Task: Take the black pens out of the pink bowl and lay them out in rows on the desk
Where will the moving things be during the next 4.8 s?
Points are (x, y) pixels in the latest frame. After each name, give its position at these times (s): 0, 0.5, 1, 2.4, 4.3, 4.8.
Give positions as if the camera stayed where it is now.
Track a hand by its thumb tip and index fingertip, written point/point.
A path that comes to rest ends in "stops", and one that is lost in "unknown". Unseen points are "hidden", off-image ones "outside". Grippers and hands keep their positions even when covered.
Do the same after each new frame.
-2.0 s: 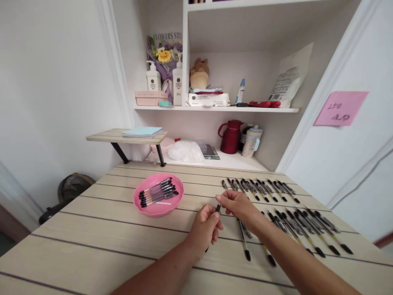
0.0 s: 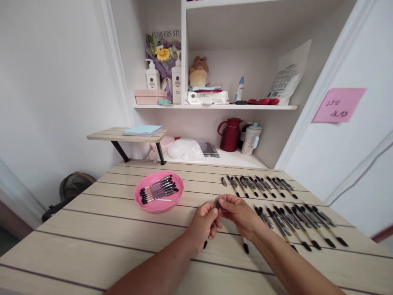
black pen: (211, 225) (211, 223) (212, 222) (218, 183) (222, 185) (222, 185)
left hand: (219, 208)/(217, 214) (218, 208)/(219, 212) (217, 208)/(219, 212) (220, 187)/(222, 185) (160, 195)/(161, 196) (161, 197)/(162, 198)
right hand: (220, 199)/(219, 204) (231, 186)/(231, 186) (230, 189)/(231, 190) (248, 212)/(244, 216) (248, 217)/(241, 221) (229, 228)/(224, 233)

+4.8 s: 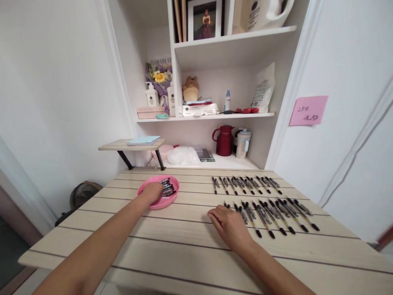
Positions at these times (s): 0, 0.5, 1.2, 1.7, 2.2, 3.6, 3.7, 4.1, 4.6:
black pen: hidden hidden (210, 206) (211, 214) (208, 210) (209, 211) (209, 211) (209, 212) (207, 216)
clear and black pen cap: hidden hidden (220, 195) (230, 190) (227, 200) (226, 200) (226, 200) (226, 201) (232, 201)
left hand: (161, 196)/(161, 197) (162, 187)/(160, 184) (214, 211)/(214, 213) (214, 212)/(221, 209) (213, 212)/(214, 207) (213, 208)/(218, 210) (214, 209)/(217, 210) (215, 209)/(214, 212) (212, 208)/(214, 210)
right hand: (213, 214)/(210, 220) (215, 213)/(213, 217) (217, 194)/(222, 204) (231, 188)/(229, 187) (223, 195)/(225, 197) (217, 196)/(217, 202) (217, 196)/(218, 202) (217, 197)/(218, 202) (226, 192)/(227, 193)

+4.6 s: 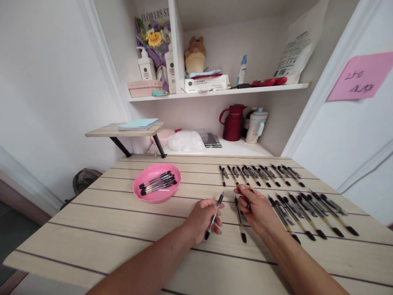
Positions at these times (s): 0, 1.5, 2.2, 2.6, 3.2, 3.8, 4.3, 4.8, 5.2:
black pen: (214, 216) (211, 173) (209, 169) (209, 169) hidden hidden (213, 175) stops
clear and black pen cap: (247, 200) (225, 175) (216, 170) stops
left hand: (221, 208)/(223, 208) (215, 171)/(214, 172) (217, 172)/(215, 172) (221, 171)/(216, 171) (203, 176)/(199, 171) (211, 176)/(211, 171) (213, 172)/(213, 170) (204, 173)/(205, 169) (157, 185)/(157, 183)
right hand: (240, 188)/(240, 189) (221, 167)/(221, 167) (238, 165)/(241, 164) (236, 171)/(240, 169) (223, 178)/(223, 179) (220, 177)/(222, 178) (225, 176)/(226, 178) (223, 209)/(224, 216) (212, 242)/(214, 251)

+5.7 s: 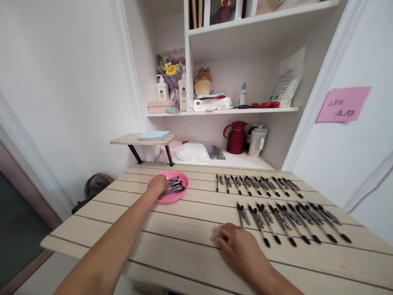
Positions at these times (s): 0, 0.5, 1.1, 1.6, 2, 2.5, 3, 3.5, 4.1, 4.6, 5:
black pen: hidden (221, 205) (221, 214) (219, 214) (220, 215) (219, 214) (222, 212) (224, 214) (228, 220) (230, 220) (232, 224)
clear and black pen cap: hidden (227, 190) (227, 198) (226, 197) (227, 196) (226, 198) (229, 195) (229, 196) (233, 202) (235, 201) (241, 200)
right hand: (221, 238)/(224, 248) (231, 185)/(227, 193) (227, 192)/(226, 194) (225, 195)/(224, 194) (227, 195)/(225, 191) (228, 195)/(225, 192) (233, 191)/(228, 191) (233, 192)/(228, 188) (233, 190)/(228, 192) (236, 189)/(232, 192) (244, 187)/(241, 192)

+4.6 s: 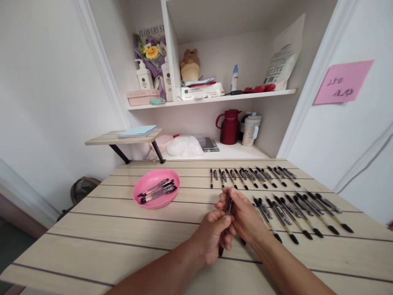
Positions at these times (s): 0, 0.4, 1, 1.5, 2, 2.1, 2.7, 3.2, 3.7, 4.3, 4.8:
black pen: (225, 227) (228, 232) (216, 219) (206, 213) (206, 214) (206, 214) (205, 215) (213, 218) (211, 219) stops
clear and black pen cap: (230, 204) (237, 203) (244, 198) (239, 194) (228, 196) (224, 195) (223, 210) (219, 215) stops
left hand: (232, 216)/(232, 222) (235, 222)/(238, 225) (220, 209)/(224, 206) (211, 204)/(214, 199) (211, 204)/(215, 200) (210, 204)/(214, 200) (211, 205)/(214, 201) (218, 208)/(221, 209) (219, 209)/(220, 211) (219, 209)/(222, 212) (219, 209)/(223, 212)
right hand: (231, 189)/(227, 193) (240, 186)/(237, 193) (242, 183)/(240, 185) (237, 185)/(236, 180) (226, 185)/(227, 181) (225, 187)/(226, 183) (221, 204)/(222, 200) (222, 189)/(223, 199) (217, 191)/(223, 201) (219, 194)/(222, 200) (219, 194)/(220, 199)

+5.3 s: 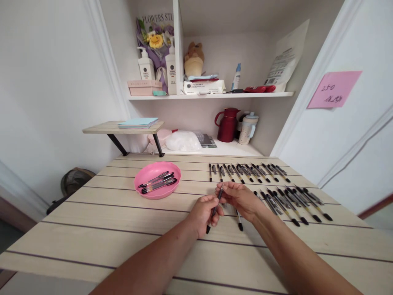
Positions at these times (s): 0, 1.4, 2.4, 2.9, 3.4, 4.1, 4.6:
black pen: (214, 210) (208, 208) (221, 208) (224, 210) stops
left hand: (220, 198)/(224, 202) (215, 196)/(219, 197) (218, 196)/(217, 193) (221, 200)/(222, 199) (213, 189)/(213, 190) (157, 191)/(157, 190) (198, 189)/(193, 189)
right hand: (222, 186)/(220, 188) (231, 211)/(227, 211) (226, 201)/(232, 206) (228, 204)/(234, 208) (243, 200)/(249, 212) (255, 239)/(261, 255) (244, 209)/(244, 222)

